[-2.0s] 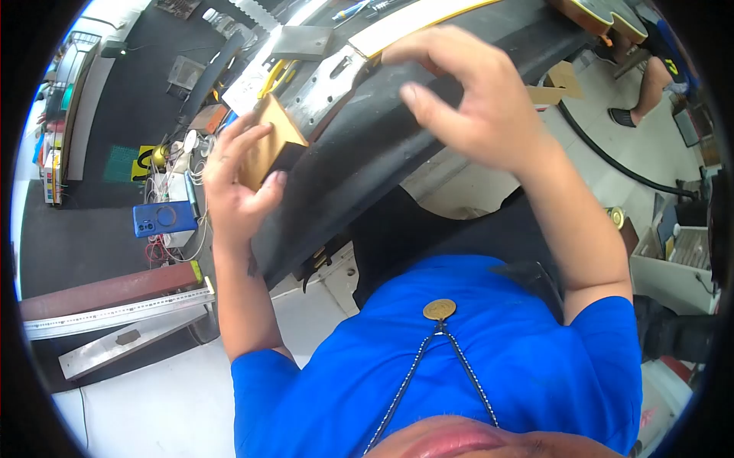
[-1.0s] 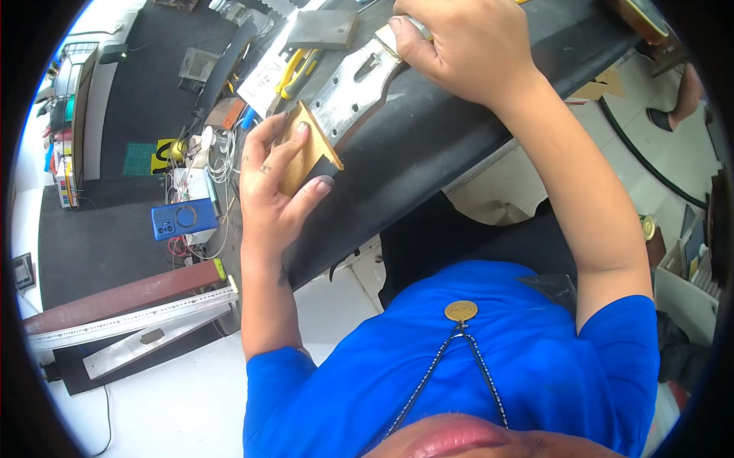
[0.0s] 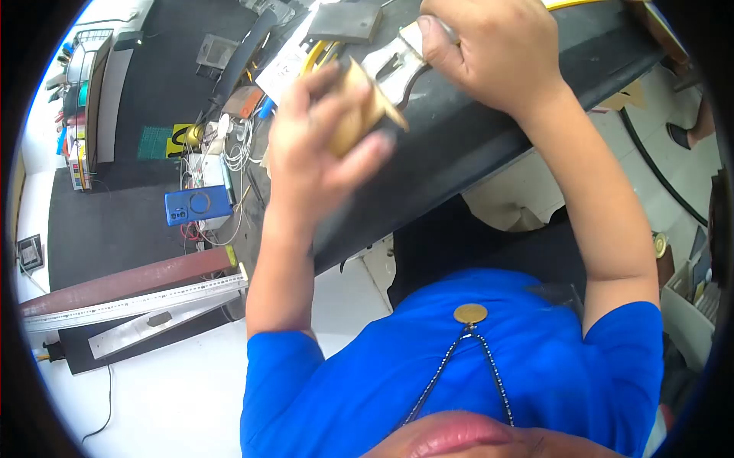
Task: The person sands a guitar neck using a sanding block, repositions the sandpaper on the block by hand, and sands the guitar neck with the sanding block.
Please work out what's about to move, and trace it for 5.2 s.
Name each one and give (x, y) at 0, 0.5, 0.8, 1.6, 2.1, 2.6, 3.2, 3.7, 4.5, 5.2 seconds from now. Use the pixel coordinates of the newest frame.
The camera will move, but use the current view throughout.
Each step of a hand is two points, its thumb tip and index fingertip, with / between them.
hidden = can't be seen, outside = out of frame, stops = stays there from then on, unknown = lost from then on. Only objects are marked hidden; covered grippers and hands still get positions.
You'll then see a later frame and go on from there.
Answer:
tan flat sanding block: (362, 110) (325, 110) (325, 108) (326, 105) (341, 85) (369, 69) (390, 101) (390, 99) (368, 101) (374, 110)
dark gray sandpaper strip: (382, 131) (342, 121) (342, 118) (341, 116) (359, 96) (396, 78) (409, 129) (409, 128) (393, 124) (393, 139)
left hand: (382, 145)/(362, 89) (348, 132)/(328, 87) (345, 131)/(328, 86) (349, 127)/(328, 85) (368, 110)/(344, 69) (397, 109)/(378, 56) (412, 138)/(400, 81) (406, 121)/(395, 67) (395, 132)/(375, 80) (393, 132)/(380, 77)
right hand: (425, 26)/(455, 28) (425, 30)/(452, 34) (427, 26)/(454, 31) (427, 24)/(439, 21) (432, 23)/(451, 24) (426, 26)/(438, 22) (432, 16)/(441, 12) (435, 18)/(444, 15) (429, 14)/(448, 23) (429, 18)/(449, 24)

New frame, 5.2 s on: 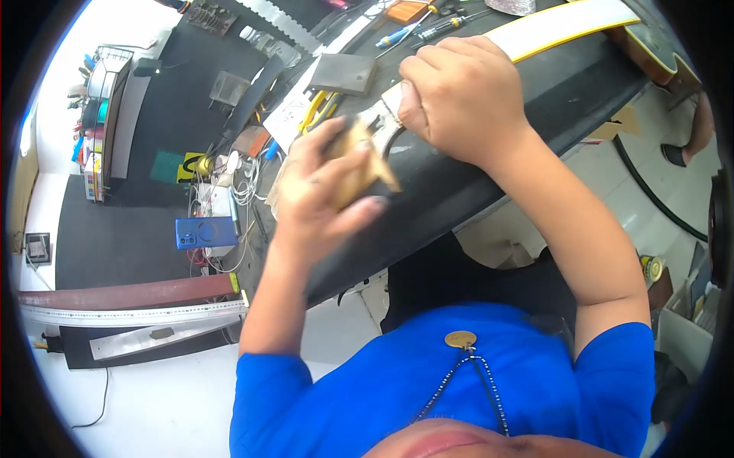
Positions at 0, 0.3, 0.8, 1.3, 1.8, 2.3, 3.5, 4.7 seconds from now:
tan flat sanding block: (360, 167) (351, 169) (341, 185) (336, 197) (323, 205) (333, 200) (332, 158) (317, 166)
dark gray sandpaper strip: (376, 192) (368, 194) (355, 208) (349, 221) (337, 228) (344, 227) (349, 171) (328, 184)
left hand: (377, 186)/(366, 138) (369, 201)/(359, 155) (361, 212)/(346, 167) (354, 226)/(341, 180) (341, 228)/(326, 184) (350, 231)/(339, 183) (348, 185)/(335, 138) (334, 192)/(321, 149)

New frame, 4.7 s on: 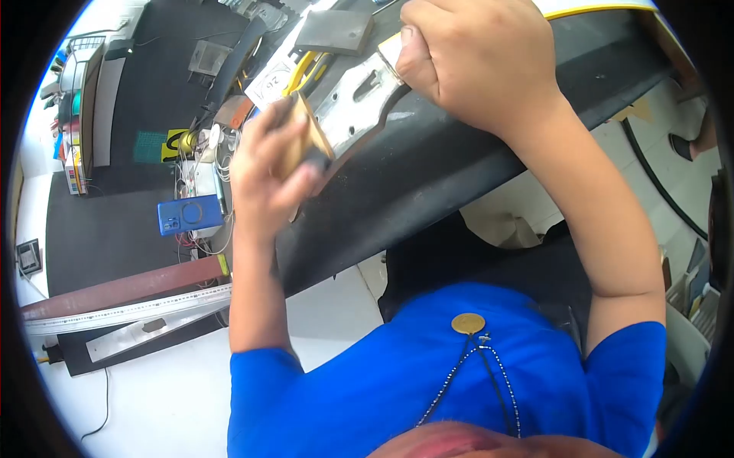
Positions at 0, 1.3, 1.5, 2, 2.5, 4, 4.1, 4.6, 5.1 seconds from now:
tan flat sanding block: (302, 137) (344, 88) (334, 93) (334, 91) (331, 91) (312, 101) (336, 87) (331, 82) (326, 84)
dark gray sandpaper strip: (315, 158) (367, 100) (352, 107) (351, 105) (352, 99) (300, 65) (304, 67) (328, 78) (355, 92)
left hand: (323, 168)/(306, 117) (370, 119)/(349, 63) (354, 125)/(339, 72) (357, 127)/(341, 67) (360, 122)/(337, 70) (343, 141)/(326, 85) (374, 132)/(349, 63) (369, 131)/(341, 69) (367, 122)/(341, 63)
right hand: (415, 30)/(440, 32) (413, 43)/(438, 45) (414, 35)/(443, 36) (411, 36)/(422, 30) (410, 40)/(419, 30) (408, 30)/(417, 20) (406, 36)/(415, 25) stops

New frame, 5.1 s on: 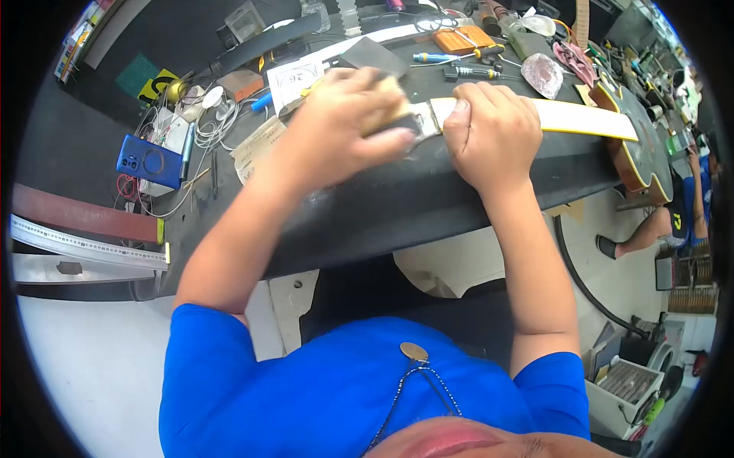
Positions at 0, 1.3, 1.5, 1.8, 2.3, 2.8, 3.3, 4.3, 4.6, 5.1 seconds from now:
tan flat sanding block: (382, 108) (393, 117) (366, 113) (367, 117) (344, 126) (311, 139) (298, 147) (310, 157) (315, 137) (320, 140)
dark gray sandpaper strip: (400, 125) (384, 136) (382, 137) (387, 142) (358, 146) (322, 154) (308, 165) (321, 181) (325, 157) (331, 164)
left hand: (398, 150)/(401, 99) (398, 164)/(414, 114) (372, 152)/(385, 102) (377, 159)/(390, 109) (349, 162)/(361, 110) (319, 169)/(324, 120) (304, 176)/(311, 128) (313, 189)/(324, 138) (323, 170)/(335, 121) (324, 174)/(337, 123)

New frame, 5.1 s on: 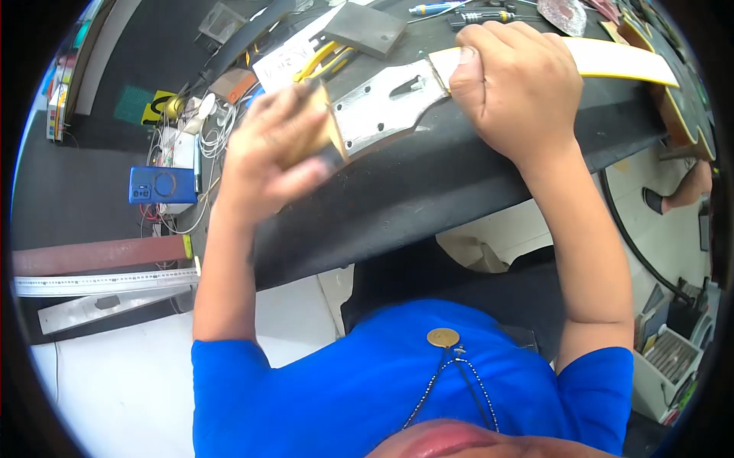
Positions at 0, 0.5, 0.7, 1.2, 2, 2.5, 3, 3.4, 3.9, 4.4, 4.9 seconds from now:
tan flat sanding block: (310, 131) (348, 135) (400, 133) (410, 114) (394, 120) (399, 111) (393, 118) (338, 99) (232, 162) (245, 155) (258, 157)
dark gray sandpaper strip: (328, 155) (362, 164) (405, 171) (419, 150) (407, 154) (413, 144) (408, 151) (360, 114) (248, 168) (257, 165) (268, 169)
left hand: (324, 167)/(324, 107) (360, 179)/(364, 105) (403, 176)/(413, 104) (408, 160)/(418, 89) (403, 168)/(397, 102) (405, 139)/(400, 78) (407, 130)/(395, 70) (367, 135)/(355, 81) (250, 180)/(229, 140) (261, 175)/(238, 127) (272, 185)/(253, 128)

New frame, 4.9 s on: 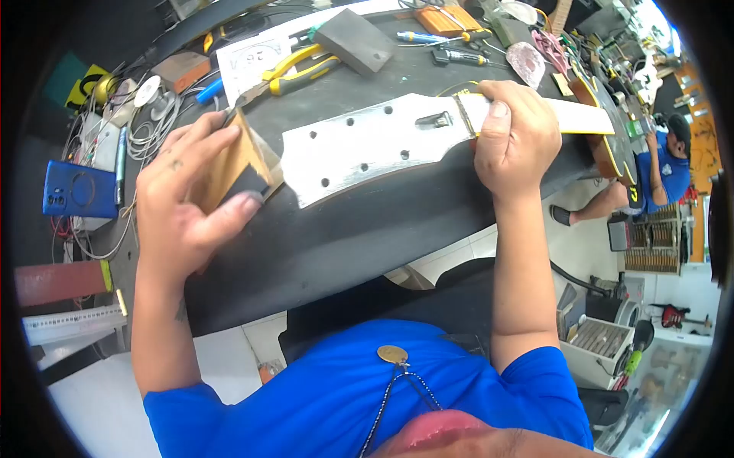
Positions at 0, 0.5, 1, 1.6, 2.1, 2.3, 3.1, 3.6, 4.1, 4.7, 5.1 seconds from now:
tan flat sanding block: (235, 167) (154, 170) (150, 169) (131, 172) (144, 186) (139, 190) (132, 180) (137, 211) (164, 240) (103, 284) (138, 272)
dark gray sandpaper strip: (247, 184) (144, 125) (141, 125) (118, 123) (143, 118) (134, 116) (117, 130) (123, 159) (127, 188) (187, 217) (168, 285)
left hand: (251, 206)/(232, 127) (87, 140)/(141, 87) (86, 133)/(142, 85) (92, 126)/(142, 82) (107, 135)/(158, 86) (96, 141)/(159, 94) (57, 157)/(148, 85) (42, 182)/(149, 82) (56, 198)/(129, 119) (236, 395)/(49, 192) (240, 393)/(88, 195)
right hand: (492, 102)/(484, 93) (493, 101)/(483, 91) (512, 100)/(506, 69) (101, 228)/(130, 103) (134, 273)/(140, 131) (134, 277)/(129, 142) (202, 329)/(163, 285) (225, 310)/(199, 306) (168, 235)/(123, 150) (194, 170)/(181, 169) (153, 258)/(140, 200)

